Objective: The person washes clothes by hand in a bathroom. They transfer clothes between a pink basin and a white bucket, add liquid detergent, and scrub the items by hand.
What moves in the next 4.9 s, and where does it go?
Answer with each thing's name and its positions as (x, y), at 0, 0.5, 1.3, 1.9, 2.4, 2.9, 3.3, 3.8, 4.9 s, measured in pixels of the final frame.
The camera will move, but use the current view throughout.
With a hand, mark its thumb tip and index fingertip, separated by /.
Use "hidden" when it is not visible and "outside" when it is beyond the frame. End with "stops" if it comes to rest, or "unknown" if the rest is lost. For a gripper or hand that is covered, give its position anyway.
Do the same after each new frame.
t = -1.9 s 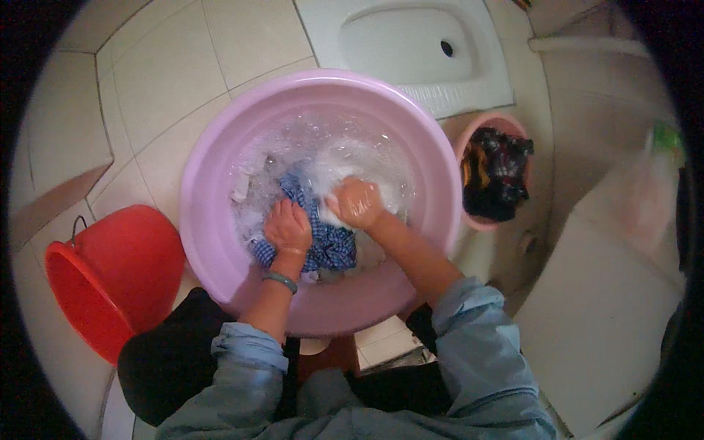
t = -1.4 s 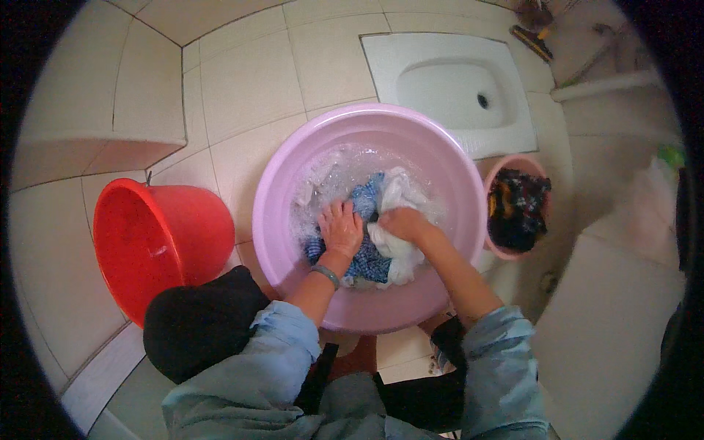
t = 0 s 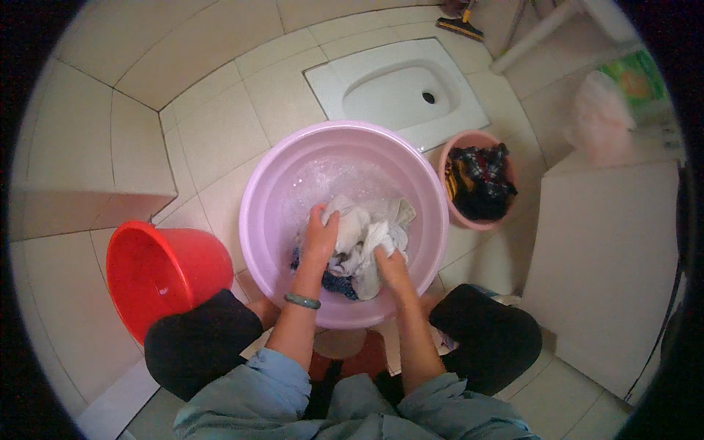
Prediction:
light grey underwear with white waistband: (351, 228) (343, 213) (334, 202) (360, 237) (360, 221) (351, 211) (338, 215) (346, 217) (332, 224)
white garment: (381, 244) (388, 235) (379, 260) stops
left hand: (340, 215)/(328, 204) (341, 218)/(337, 211) (337, 158)/(335, 164) (302, 134)/(276, 119) (348, 216)/(358, 223) (312, 161)/(323, 156) (308, 155)/(312, 159) (330, 224)/(330, 189) (315, 137)/(338, 151)
right hand: (375, 245)/(379, 236) (353, 226)/(357, 211) (356, 227)/(360, 199) (398, 194)/(378, 182) (402, 195)/(370, 186) (390, 188)/(389, 174) (389, 202)/(395, 154) (385, 184)/(394, 168) (331, 154)/(341, 160)

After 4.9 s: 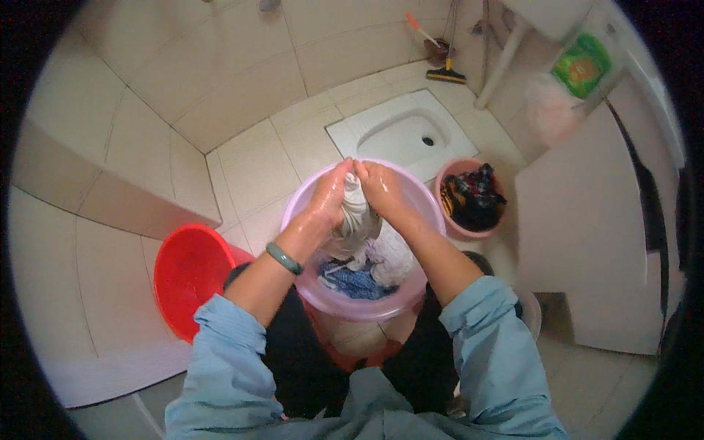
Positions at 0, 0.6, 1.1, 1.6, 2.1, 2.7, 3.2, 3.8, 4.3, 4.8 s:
light grey underwear with white waistband: (354, 218) (370, 183) (358, 193) (356, 206) (362, 227) (369, 216) (368, 213) (363, 193) (366, 189) (360, 204)
left hand: (342, 156)/(357, 167) (372, 194)/(359, 177) (344, 175)/(345, 158) (349, 175)/(351, 178) (376, 205)/(378, 211) (359, 212)/(365, 208) (355, 202)/(361, 197) (349, 185)/(355, 182) (351, 159)/(354, 158) (340, 154)/(359, 157)
right hand: (352, 168)/(359, 176) (366, 144)/(359, 157) (362, 166)/(355, 159) (367, 164)/(362, 180) (367, 205)/(370, 219) (369, 197)/(362, 197) (382, 167)/(373, 170) (381, 166)/(375, 163) (392, 137)/(391, 136) (351, 161)/(359, 166)

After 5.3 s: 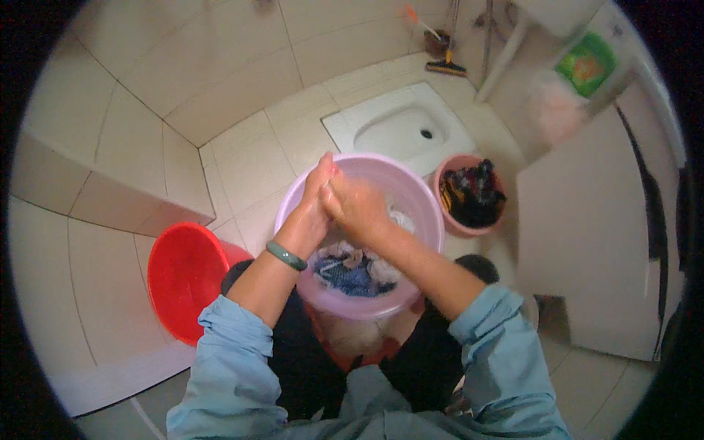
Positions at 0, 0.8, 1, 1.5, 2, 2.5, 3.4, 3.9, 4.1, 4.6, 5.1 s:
light grey underwear with white waistband: (337, 209) (351, 210) (360, 206) (371, 177) (351, 183) (315, 202) (354, 217) (370, 176) (347, 189) (356, 193) (350, 180)
left hand: (330, 154)/(340, 165) (332, 142)/(347, 162) (342, 147)/(348, 167) (360, 196)/(355, 167) (317, 136)/(329, 144) (315, 161)/(326, 170) (346, 166)/(351, 171) (330, 181)/(331, 170) (301, 149)/(315, 148) (347, 159)/(360, 161) (294, 129)/(332, 143)
right hand: (329, 181)/(338, 184) (342, 187)/(348, 166) (358, 187)/(354, 170) (388, 142)/(375, 136) (369, 141)/(368, 124) (311, 194)/(322, 194) (344, 193)/(346, 171) (395, 150)/(393, 139) (382, 156)/(378, 131) (344, 169)/(353, 174) (366, 141)/(364, 151)

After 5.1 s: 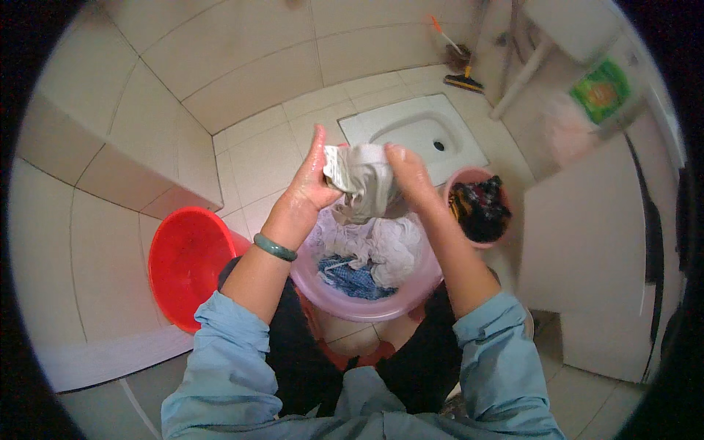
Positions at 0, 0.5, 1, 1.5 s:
light grey underwear with white waistband: (366, 183) (394, 193) (381, 190) (342, 190)
left hand: (317, 126)/(352, 145) (370, 184)/(385, 193) (360, 162)/(368, 165) (335, 165)/(356, 176)
right hand: (387, 147)/(382, 156) (420, 131)/(405, 141) (403, 143)/(388, 149) (318, 190)/(334, 186)

